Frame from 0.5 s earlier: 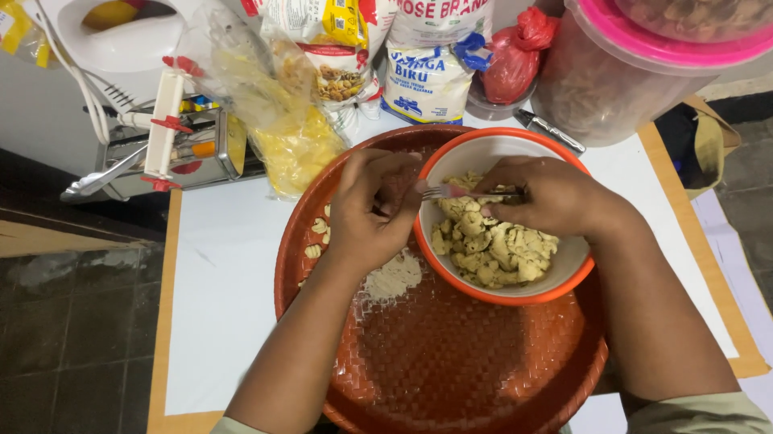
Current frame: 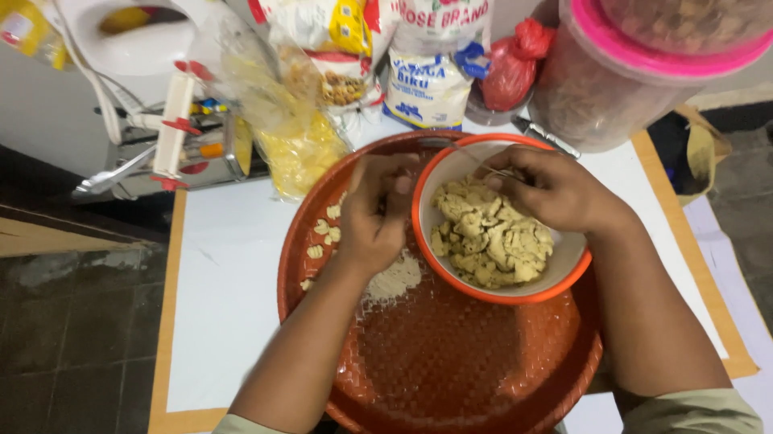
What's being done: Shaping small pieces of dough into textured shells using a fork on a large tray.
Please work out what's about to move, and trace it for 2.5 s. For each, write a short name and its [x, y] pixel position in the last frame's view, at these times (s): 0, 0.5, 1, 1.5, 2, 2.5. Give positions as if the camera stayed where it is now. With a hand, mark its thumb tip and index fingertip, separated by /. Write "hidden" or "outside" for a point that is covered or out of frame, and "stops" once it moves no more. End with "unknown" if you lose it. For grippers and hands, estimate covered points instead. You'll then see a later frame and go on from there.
metal fork: [473, 159] [483, 150] [504, 133] [464, 174] [441, 189] [455, 202]
small piece of dough: hidden [525, 181] [515, 159] [426, 165] [414, 178] [424, 194]
left hand: [403, 174]/[416, 159] [489, 218]/[464, 196] [460, 196]/[467, 185] [416, 179]/[422, 154] [420, 190]/[406, 165] [417, 182]/[419, 164]
right hand: [488, 188]/[482, 172] [492, 201]/[494, 184] [497, 176]/[497, 152] [487, 186]/[474, 178] [475, 197]/[445, 181] [483, 204]/[459, 189]

